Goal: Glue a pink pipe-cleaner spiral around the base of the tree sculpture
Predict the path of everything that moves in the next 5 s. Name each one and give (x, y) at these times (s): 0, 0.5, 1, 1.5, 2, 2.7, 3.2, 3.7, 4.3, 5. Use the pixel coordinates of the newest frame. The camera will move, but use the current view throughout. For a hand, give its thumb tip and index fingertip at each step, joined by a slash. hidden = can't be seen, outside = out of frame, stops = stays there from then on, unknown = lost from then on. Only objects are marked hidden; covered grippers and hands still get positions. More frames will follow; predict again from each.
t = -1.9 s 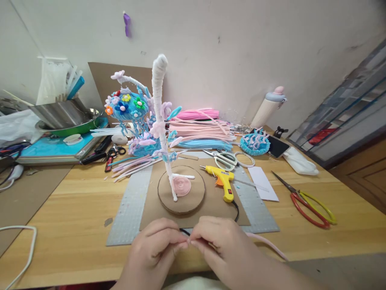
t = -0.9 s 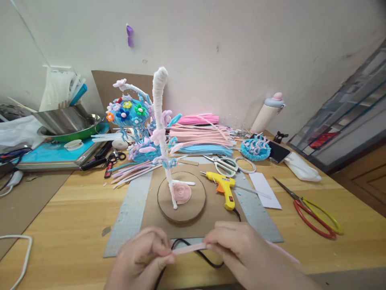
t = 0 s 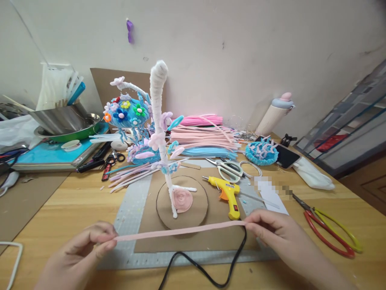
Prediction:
long pink pipe cleaner: (181, 231) (165, 236) (100, 267) (89, 240) (123, 208) (129, 204) (133, 202) (130, 203) (128, 203) (130, 188)
right hand: (245, 223)/(245, 232) (224, 228)/(227, 241) (189, 223)/(177, 218) (188, 220)/(174, 214) (190, 219)/(176, 212) (190, 227)/(177, 211) (189, 227)/(177, 212) (189, 229)/(177, 212) (187, 229)/(177, 213) (191, 230)/(176, 212)

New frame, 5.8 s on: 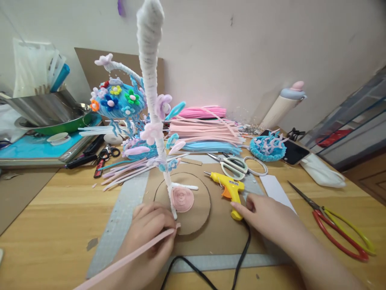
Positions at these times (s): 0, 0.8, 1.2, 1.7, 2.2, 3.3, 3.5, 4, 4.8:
long pink pipe cleaner: (130, 257) (119, 256) (105, 238) (100, 241) (99, 243) (91, 240) (95, 235) (105, 241) (101, 238)
yellow hot glue gun: (231, 188) (255, 187) (222, 211) (214, 218) (214, 219) (229, 182) stops
left hand: (171, 226)/(178, 233) (170, 227)/(172, 237) (161, 209)/(162, 215) (163, 210)/(163, 216) (163, 211)/(164, 217) (172, 212)/(173, 218) (172, 212)/(174, 218) (173, 211)/(175, 217) (172, 208)/(173, 213)
right hand: (235, 201)/(251, 212) (255, 184)/(237, 187) (215, 217)/(212, 230) (207, 225)/(213, 242) (207, 225)/(217, 246) (234, 194)/(233, 195) (221, 206)/(227, 218) (196, 217)/(185, 216) (194, 225)/(175, 213)

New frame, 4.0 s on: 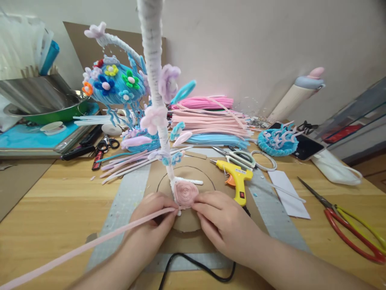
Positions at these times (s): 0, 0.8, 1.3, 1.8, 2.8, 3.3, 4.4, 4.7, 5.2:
long pink pipe cleaner: (103, 239) (98, 237) (88, 217) (92, 222) (90, 212) (128, 171) (131, 196) (131, 195) (128, 195)
left hand: (177, 208)/(178, 214) (175, 204)/(176, 209) (172, 195)/(170, 199) (172, 196)/(170, 200) (166, 194)/(163, 192) unknown
right hand: (202, 215)/(190, 213) (199, 223)/(179, 210) (199, 224)/(179, 209) (198, 225)/(179, 210) (197, 226)/(180, 213) (199, 228)/(180, 214) (204, 204)/(208, 211) (207, 202)/(211, 212) (199, 228)/(198, 221)

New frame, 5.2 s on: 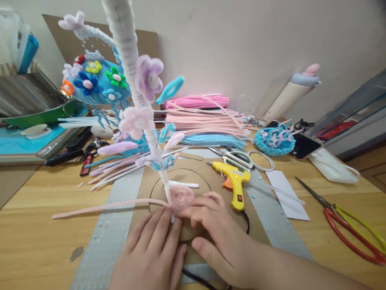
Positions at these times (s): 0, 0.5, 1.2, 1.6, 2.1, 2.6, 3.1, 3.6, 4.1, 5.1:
long pink pipe cleaner: (115, 205) (104, 210) (107, 208) (109, 207) (108, 208) (110, 210) (107, 211) (105, 211) (103, 214) (114, 192)
white pipe-cleaner tree on round cardboard base: (153, 143) (153, 143) (153, 143) (153, 143) (153, 143) (153, 143) (153, 143) (153, 143) (153, 143) (163, 144)
left hand: (180, 249)/(182, 222) (181, 244)/(182, 222) (179, 242)/(183, 219) (178, 241)/(184, 220) (176, 242)/(181, 226) (179, 241)/(183, 214) (180, 240)/(185, 217) (181, 239)/(185, 217) (180, 241)/(184, 220) (162, 258)/(169, 232)
right hand: (192, 241)/(192, 233) (184, 240)/(184, 232) (199, 214)/(192, 212) (202, 201)/(207, 197) (212, 190)/(216, 196) (199, 201)/(193, 196) (194, 202)/(194, 209) (202, 206)/(205, 222) (190, 236)/(182, 226) (192, 232)/(195, 198)

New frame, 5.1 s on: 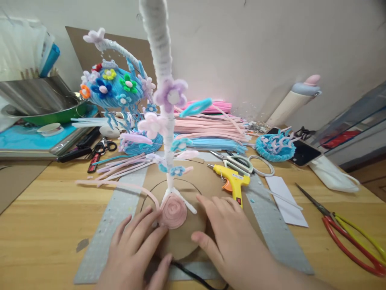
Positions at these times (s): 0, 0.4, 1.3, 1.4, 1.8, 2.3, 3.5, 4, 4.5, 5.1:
long pink pipe cleaner: (124, 185) (129, 195) (129, 195) (129, 195) (129, 195) (131, 197) (130, 196) (131, 194) (124, 174) (113, 179)
white pipe-cleaner tree on round cardboard base: (168, 145) (172, 146) (176, 145) stops
left hand: (162, 253)/(170, 228) (150, 235)/(146, 209) (165, 234)/(163, 207) (165, 234)/(163, 206) (164, 234)/(162, 206) (166, 218)/(165, 219) (150, 213)/(147, 206) (143, 205)/(146, 192) (161, 191)/(156, 184) (176, 208)/(176, 210)
right hand: (192, 228)/(195, 198) (194, 227)/(190, 195) (185, 244)/(172, 218) (185, 245)/(173, 218) (188, 247)/(175, 220) (201, 207)/(209, 215) (196, 250)/(189, 252) (189, 264)/(184, 254) (189, 263)/(185, 255) (189, 257)/(186, 253)

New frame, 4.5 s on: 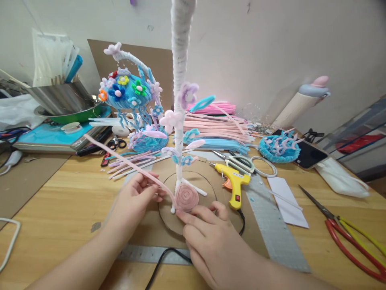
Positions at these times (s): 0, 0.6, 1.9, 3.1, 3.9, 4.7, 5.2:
long pink pipe cleaner: (133, 165) (124, 169) (107, 169) stops
left hand: (164, 183)/(160, 177) (177, 199)/(177, 202) stops
right hand: (186, 247)/(184, 241) (187, 242)/(185, 239) (190, 225)/(178, 212) (191, 237)/(188, 237) (190, 229)/(183, 218) (206, 193)/(212, 207) (213, 189)/(211, 202)

